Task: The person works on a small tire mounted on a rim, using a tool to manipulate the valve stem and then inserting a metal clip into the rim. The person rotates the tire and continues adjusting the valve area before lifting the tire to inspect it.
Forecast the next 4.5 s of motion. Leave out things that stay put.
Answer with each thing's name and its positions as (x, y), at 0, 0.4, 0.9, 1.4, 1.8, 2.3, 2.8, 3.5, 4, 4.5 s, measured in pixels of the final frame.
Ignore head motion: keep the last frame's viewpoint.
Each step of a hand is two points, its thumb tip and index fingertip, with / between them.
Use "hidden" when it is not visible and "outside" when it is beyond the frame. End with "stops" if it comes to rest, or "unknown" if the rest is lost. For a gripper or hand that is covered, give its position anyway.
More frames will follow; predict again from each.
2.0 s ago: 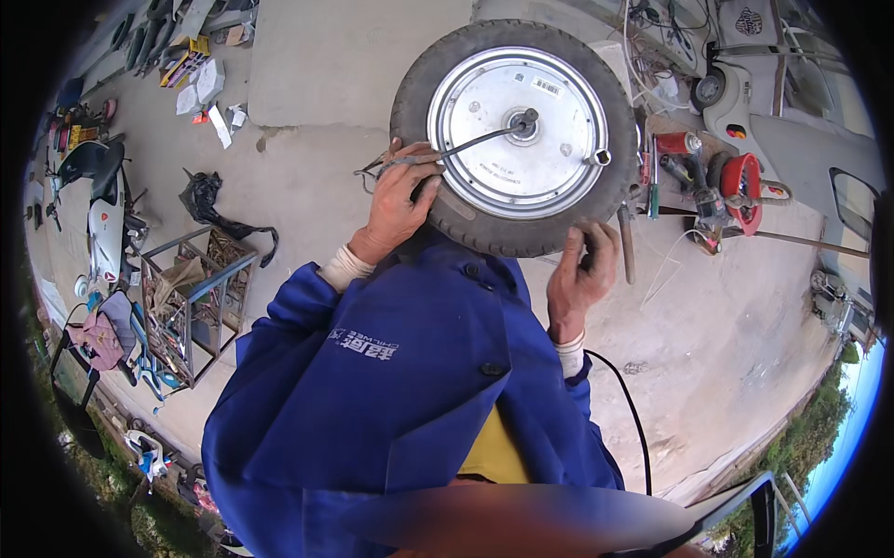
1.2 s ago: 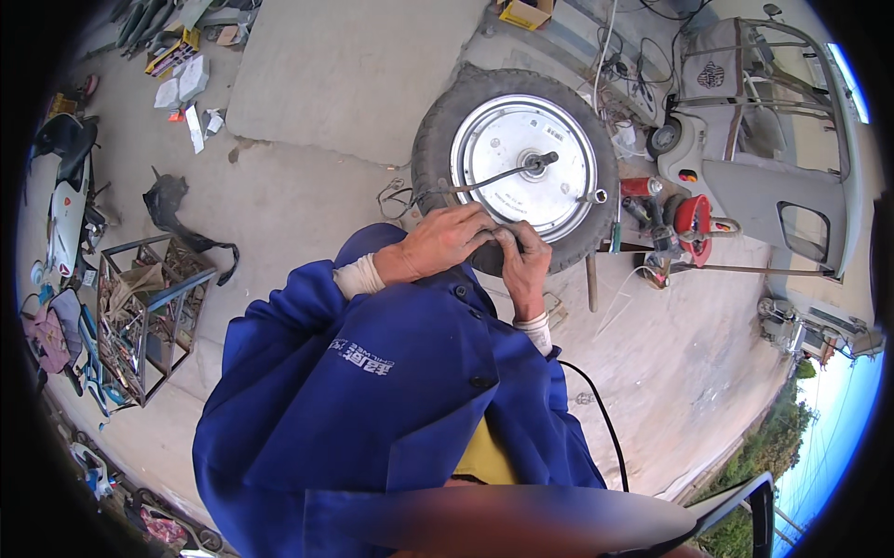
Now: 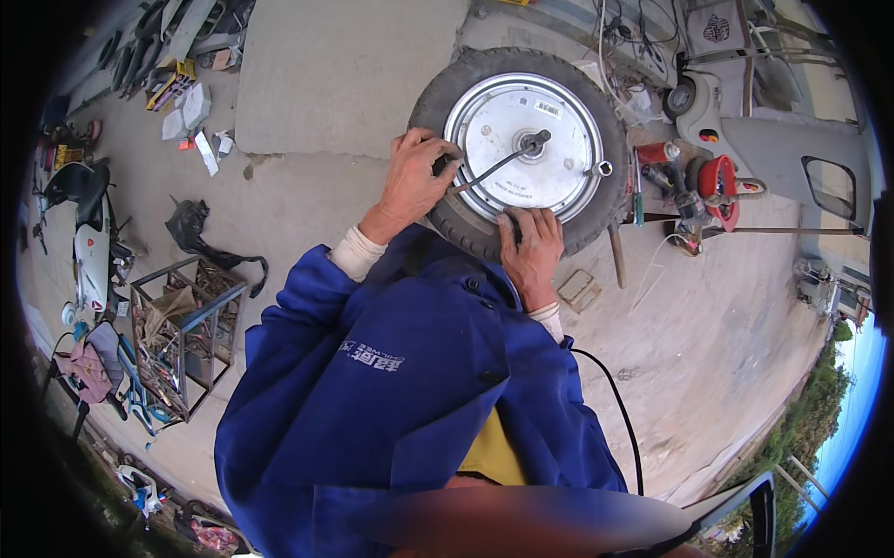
small black tire on silver hub-motor rim: (520, 153) (519, 153) (519, 152) (520, 152) (521, 151) (523, 147) (522, 149) (521, 150) (520, 152) (497, 152)
left hand: (457, 165)/(455, 156) (455, 166)/(453, 157) (455, 170)/(446, 155) (457, 167)/(451, 156) (457, 168)/(453, 159) (461, 166)/(454, 157) (462, 167)/(456, 157) (459, 167)/(451, 158) (438, 164)/(436, 153) (424, 168)/(423, 158)
right hand: (502, 215)/(510, 211) (499, 214)/(509, 210) (499, 213)/(507, 209) (498, 213)/(507, 210) (500, 214)/(507, 209) (501, 212)/(507, 209) (501, 212)/(507, 208) (498, 214)/(505, 209) (514, 221)/(524, 213) (595, 197)/(597, 191)

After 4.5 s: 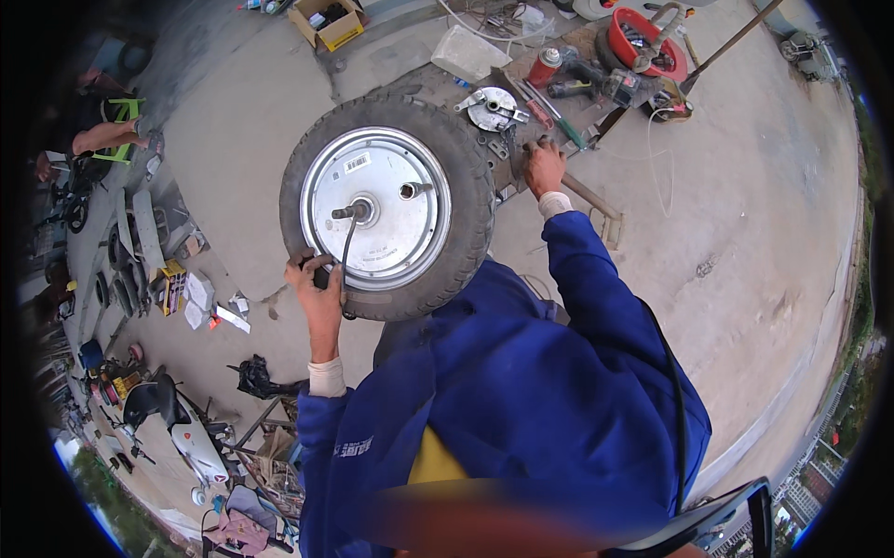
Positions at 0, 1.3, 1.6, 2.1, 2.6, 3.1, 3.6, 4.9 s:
left hand: (336, 269)/(330, 262) (347, 263)/(340, 259) (349, 259)/(342, 256) (352, 257)/(343, 255) (347, 260)/(342, 255) (348, 260)/(342, 255) (347, 261)/(341, 256) (426, 226)/(396, 199)
right hand: (525, 154)/(525, 147) (425, 141)/(417, 132) (423, 146)/(414, 139) (426, 142)/(416, 132) (424, 147)/(415, 138) stops

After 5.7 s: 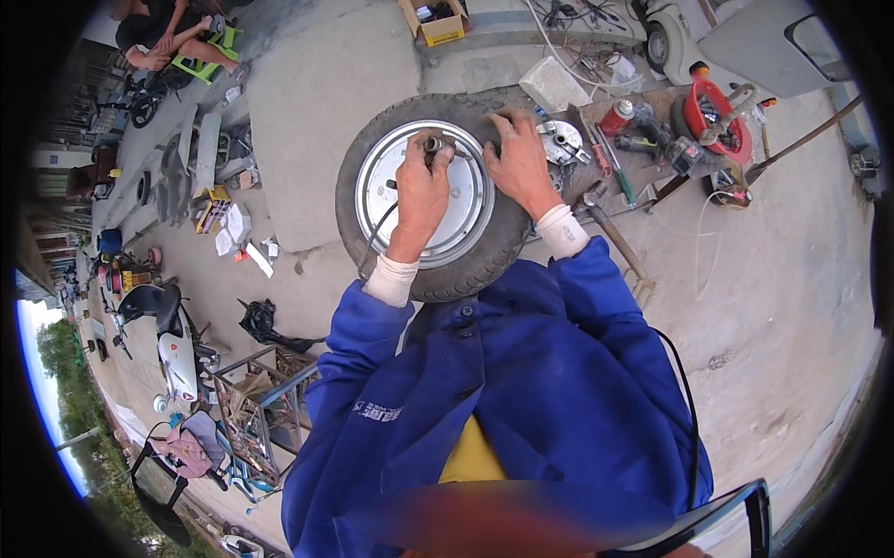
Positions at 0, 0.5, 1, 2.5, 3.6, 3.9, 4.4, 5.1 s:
left hand: (447, 150)/(439, 136) (452, 152)/(451, 133) (450, 152)/(460, 136) (462, 150)/(454, 137) stops
right hand: (490, 146)/(492, 117) (486, 147)/(487, 119) (484, 145)/(487, 117) (446, 153)/(441, 132) (454, 148)/(454, 126) (458, 147)/(452, 127) (447, 149)/(454, 127) (448, 149)/(452, 128)

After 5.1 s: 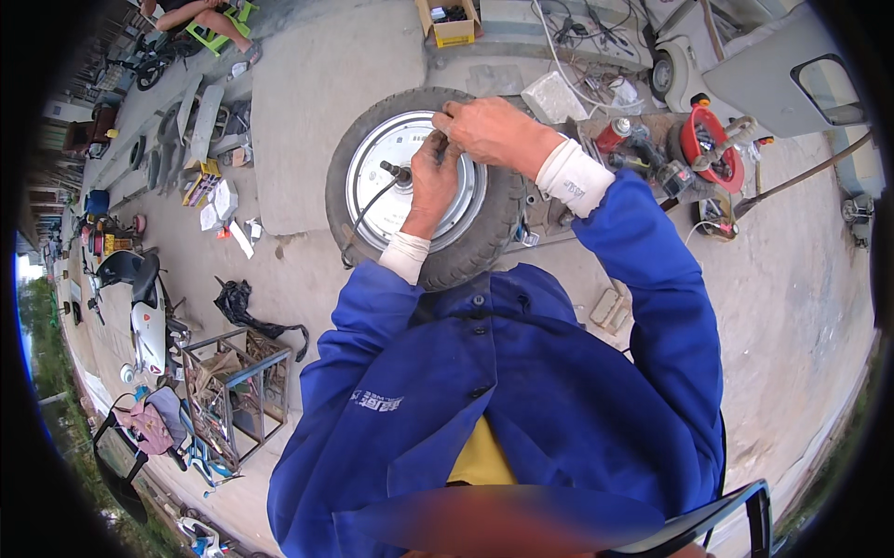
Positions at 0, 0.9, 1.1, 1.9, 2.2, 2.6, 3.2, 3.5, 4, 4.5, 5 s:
right hand: (444, 142)/(451, 122) (448, 141)/(451, 123) (444, 141)/(450, 122) (442, 141)/(453, 123) (443, 142)/(446, 122) (447, 139)/(448, 123) (446, 142)/(447, 126) (444, 144)/(444, 125) (444, 146)/(457, 128) (558, 208)/(561, 200) (560, 203)/(562, 198)

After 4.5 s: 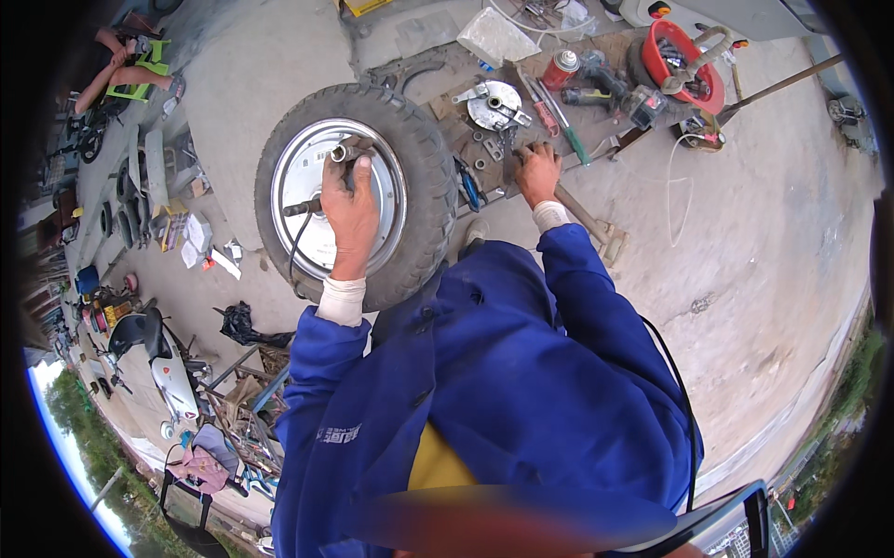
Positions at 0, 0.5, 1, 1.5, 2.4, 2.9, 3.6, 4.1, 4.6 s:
small black tire on silver hub-motor rim: (351, 197) (351, 197) (351, 197) (351, 200) (346, 201) (336, 213) stops
metal socket wrench: (341, 155) (342, 159) (357, 144) (378, 125) (381, 117) (367, 121) (395, 205) (394, 220) (391, 216)
left hand: (363, 157)/(358, 141) (365, 162)/(354, 144) (373, 156)/(365, 136) (386, 146)/(376, 123) (391, 151)/(376, 120) (389, 244)/(374, 216) (392, 240)/(384, 219) (398, 235)/(392, 213) (400, 231)/(389, 207)
right hand: (516, 161)/(518, 151) (519, 153)/(520, 147) (513, 161)/(520, 153) (403, 236)/(404, 225) (407, 152)/(412, 109) (365, 137)/(353, 109) (399, 214)/(390, 189) (393, 238)/(364, 215) (391, 235)/(368, 216)

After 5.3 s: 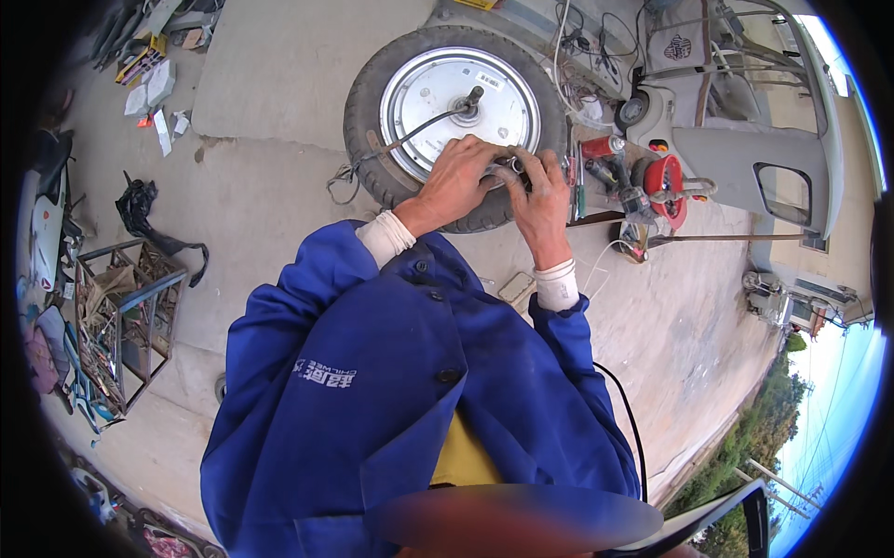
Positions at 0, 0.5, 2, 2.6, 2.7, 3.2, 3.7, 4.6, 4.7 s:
metal socket wrench: (513, 165) (507, 161) (494, 157) (498, 158) (495, 156) (495, 158) stops
left hand: (495, 180)/(503, 156) (499, 176)/(506, 151) (477, 162)/(490, 136) (483, 167)/(492, 140) (487, 167)/(497, 140) (480, 168)/(493, 140) (476, 165)/(484, 151) (490, 223)/(489, 170) (482, 234)/(486, 175)
right hand: (506, 172)/(510, 146) (507, 168)/(508, 143) (489, 168)/(498, 144) (500, 171)/(501, 144) (500, 170)/(501, 143) (493, 169)/(503, 147) (490, 170)/(498, 150) (512, 169)/(513, 161) (512, 169)/(515, 166)

